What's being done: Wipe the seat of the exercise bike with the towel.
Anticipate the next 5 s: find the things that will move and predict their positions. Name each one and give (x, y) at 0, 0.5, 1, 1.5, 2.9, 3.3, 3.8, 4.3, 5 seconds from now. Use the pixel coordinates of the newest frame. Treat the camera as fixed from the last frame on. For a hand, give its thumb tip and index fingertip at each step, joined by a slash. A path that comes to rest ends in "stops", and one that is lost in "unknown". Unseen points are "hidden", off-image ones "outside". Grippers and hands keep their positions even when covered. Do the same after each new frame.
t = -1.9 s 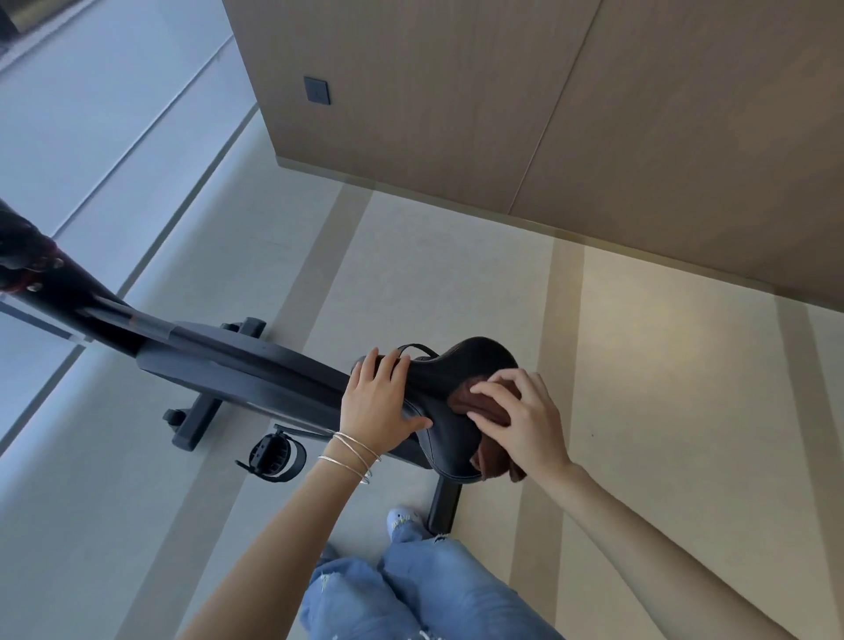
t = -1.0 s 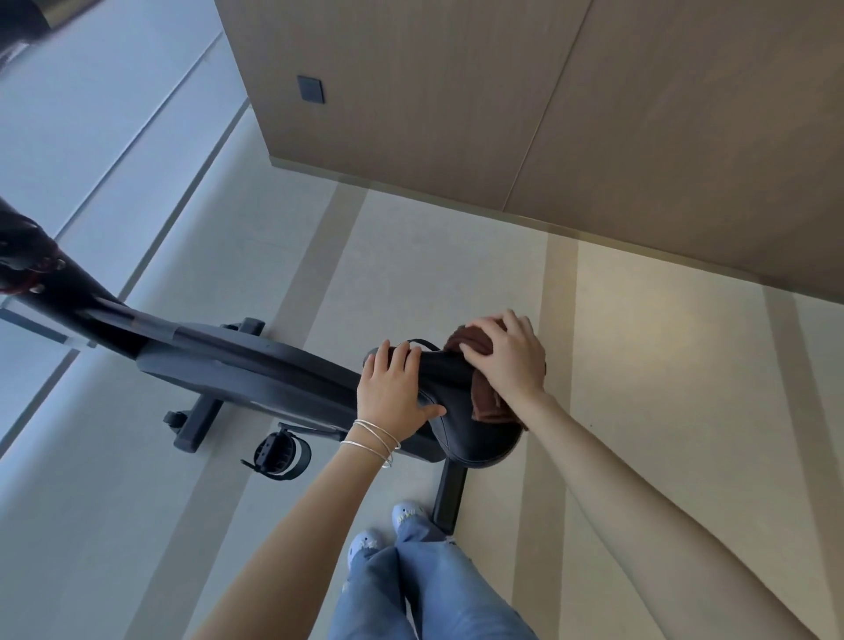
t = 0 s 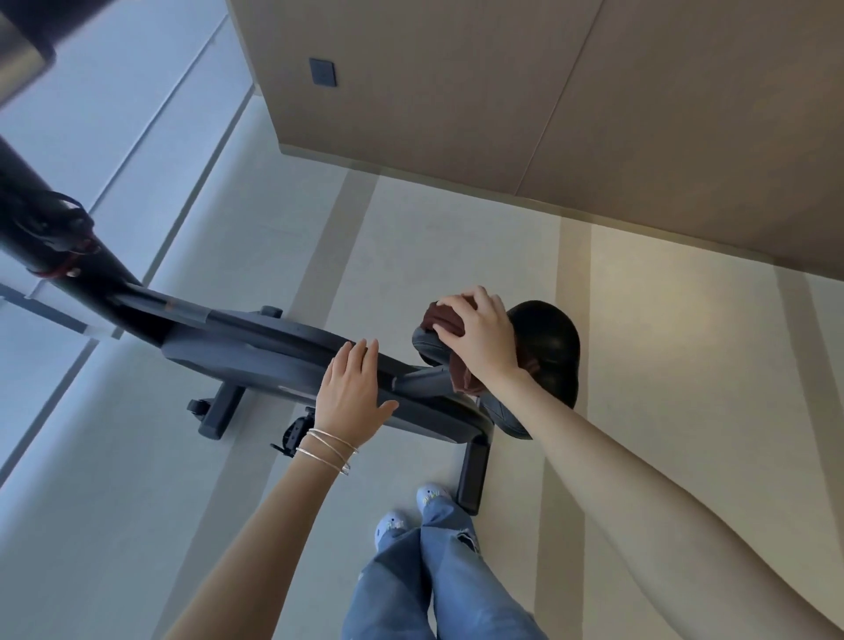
dark brown towel: (455, 348) (514, 409) (525, 346) (537, 372) (453, 339) (472, 383) (490, 413) (547, 377) (560, 399)
left hand: (397, 397)/(372, 336) (436, 373)/(440, 313) (469, 365)/(457, 315) (473, 367)/(455, 320) (392, 366)/(381, 314) (426, 345)/(435, 306) (442, 353)/(454, 313) (477, 377)/(486, 322) (493, 374)/(512, 331)
right hand: (439, 326)/(445, 306) (510, 397)/(515, 376) (518, 311)/(526, 292) (533, 331)/(540, 316) (430, 331)/(431, 310) (462, 404)/(460, 381) (490, 418)/(496, 395) (553, 335)/(571, 323) (552, 395)/(591, 361)

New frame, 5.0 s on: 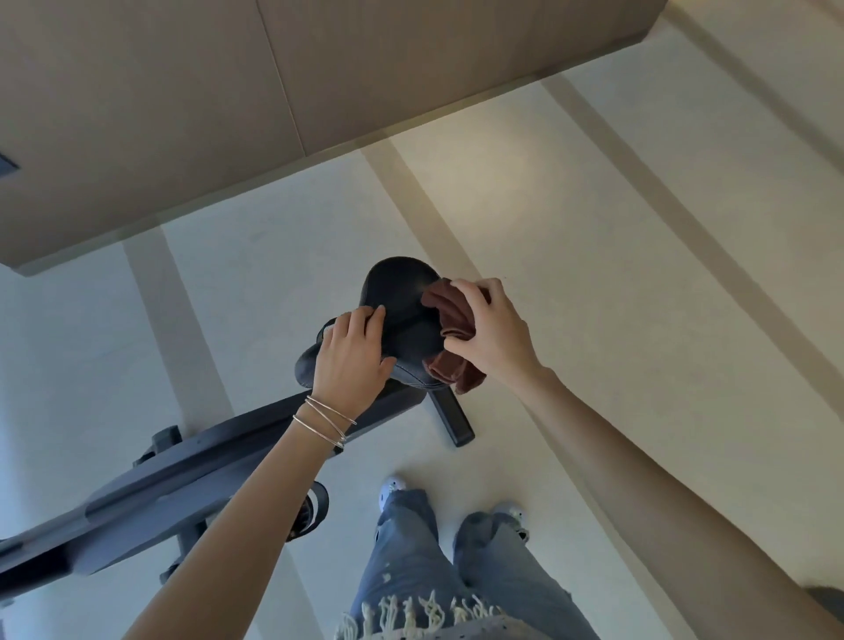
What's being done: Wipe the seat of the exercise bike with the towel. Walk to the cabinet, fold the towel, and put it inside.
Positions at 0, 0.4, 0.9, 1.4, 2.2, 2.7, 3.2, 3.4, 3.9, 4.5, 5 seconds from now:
dark brown towel: (454, 334) (616, 407) outside outside outside outside outside outside outside outside outside
left hand: (389, 357)/(377, 308) (550, 390)/(561, 341) (762, 473)/(790, 432) outside outside outside outside outside outside outside outside
right hand: (446, 336)/(454, 285) (612, 410)/(629, 371) outside outside outside outside outside outside outside outside outside

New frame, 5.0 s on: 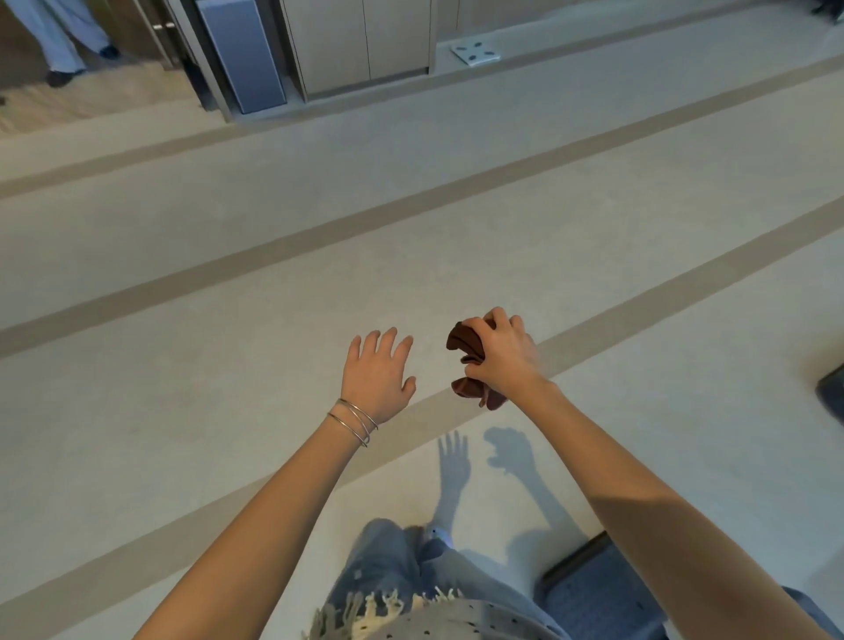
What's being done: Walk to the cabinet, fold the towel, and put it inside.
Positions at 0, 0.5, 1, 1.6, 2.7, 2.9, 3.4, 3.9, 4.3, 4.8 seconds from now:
dark brown towel: (472, 360) (469, 260) (461, 169) (482, 97) (429, 25) (429, 22) outside outside outside outside
left hand: (412, 373)/(407, 332) (415, 257)/(414, 227) (418, 173)/(417, 148) (447, 99)/(442, 79) (404, 27)/(402, 13) (403, 23)/(400, 10) outside outside outside outside
right hand: (468, 362)/(467, 324) (465, 259)/(468, 231) (456, 168)/(459, 144) (479, 95)/(477, 77) (425, 23)/(425, 10) (425, 20)/(423, 8) outside outside outside outside

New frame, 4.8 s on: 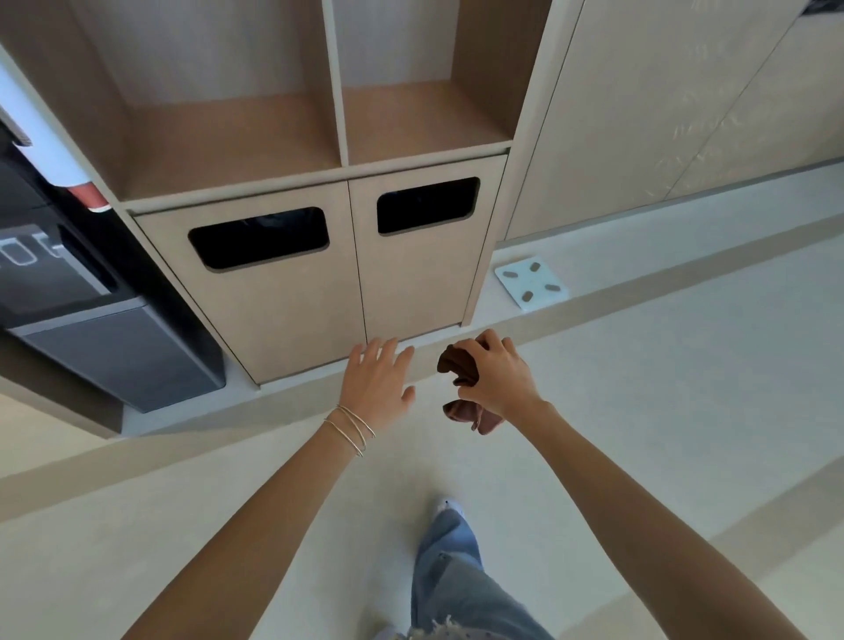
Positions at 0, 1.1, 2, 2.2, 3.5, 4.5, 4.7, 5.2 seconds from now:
dark brown towel: (466, 384) (453, 194) (435, 132) (444, 134) (444, 129) (441, 123) (443, 125) (447, 126)
left hand: (411, 382)/(408, 343) (422, 195)/(417, 173) (411, 138)/(399, 122) (411, 140)/(398, 123) (418, 120)/(415, 106) (421, 116)/(415, 106) (420, 117)/(421, 109) (434, 120)/(427, 112)
right hand: (460, 384)/(457, 344) (450, 195)/(446, 170) (432, 133)/(413, 116) (441, 139)/(417, 119) (438, 104)/(434, 101) (425, 97)/(420, 98) (434, 100)/(429, 104) (447, 110)/(436, 107)

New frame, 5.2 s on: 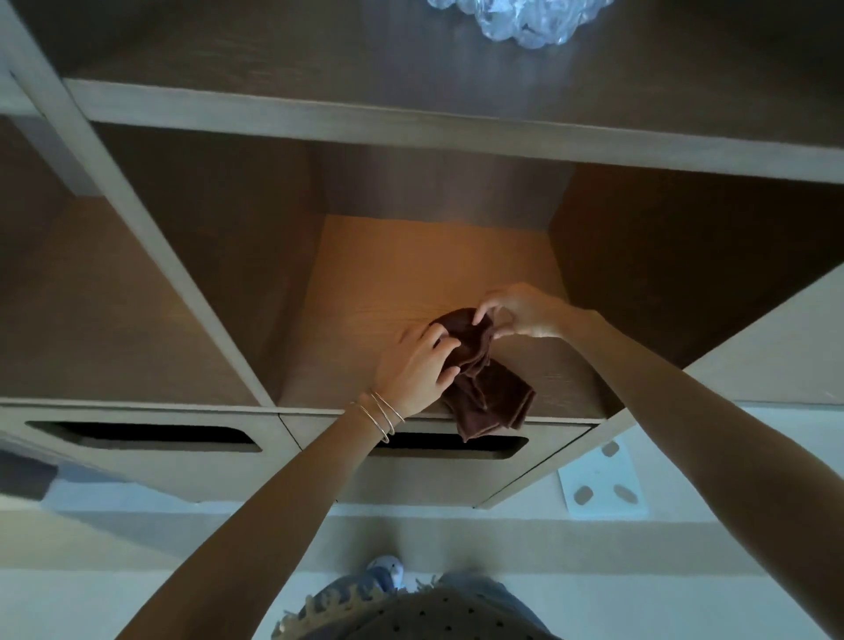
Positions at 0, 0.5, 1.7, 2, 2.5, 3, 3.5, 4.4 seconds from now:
dark brown towel: (483, 373) (494, 384) (430, 346) (428, 344) (430, 345) (441, 359) stops
left hand: (457, 365)/(455, 339) (496, 362)/(447, 337) (394, 317)/(399, 292) (425, 377)/(424, 361) (440, 454)/(445, 416) (458, 424)/(458, 420) (382, 343)/(395, 326) (382, 378)/(390, 366)
right hand: (494, 339)/(479, 326) (469, 312)/(478, 307) (446, 305)/(438, 298) (481, 393)/(474, 378) (491, 383)/(478, 377) (480, 412)/(468, 399) (488, 384)/(475, 376) (501, 383)/(497, 368)

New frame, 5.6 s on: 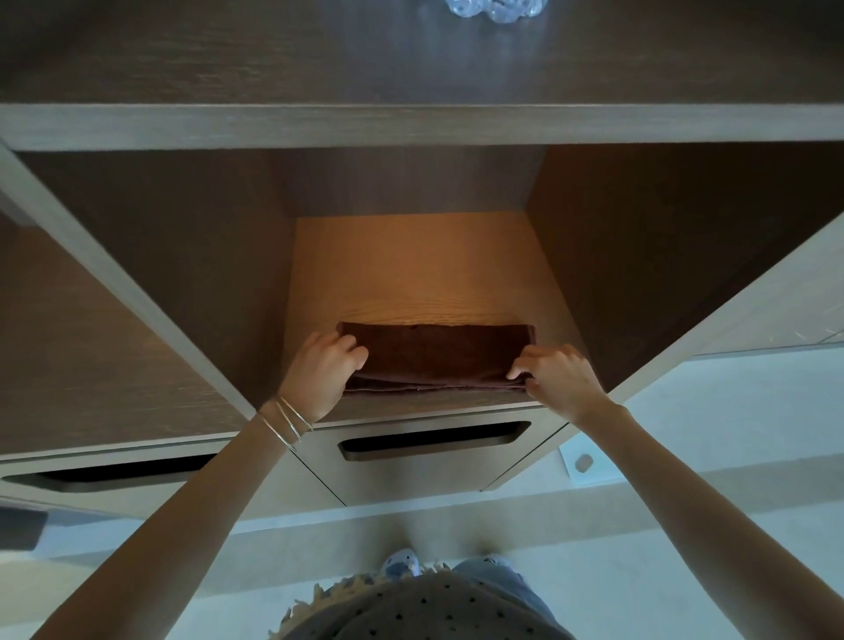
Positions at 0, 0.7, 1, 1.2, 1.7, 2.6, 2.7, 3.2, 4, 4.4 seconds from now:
dark brown towel: (437, 358) (438, 358) (431, 358) (432, 358) (432, 352) (431, 340) (430, 350) (447, 359) (451, 344) (448, 330)
left hand: (332, 366)/(354, 364) (371, 357)/(384, 335) (347, 334)/(353, 316) (349, 335)/(352, 318) (369, 378)/(362, 365) (372, 422)/(382, 404) (380, 422)/(390, 411) (433, 369)/(441, 368) (434, 302)/(435, 301) (428, 285)/(423, 283)
right hand: (528, 373)/(505, 370) (499, 367)/(489, 344) (484, 373)/(476, 356) (469, 377)/(467, 349) (487, 313)/(456, 300) (426, 438)/(420, 417) (432, 433)/(427, 419) (461, 390)/(463, 374) (488, 319)/(476, 308) (474, 278)/(477, 278)

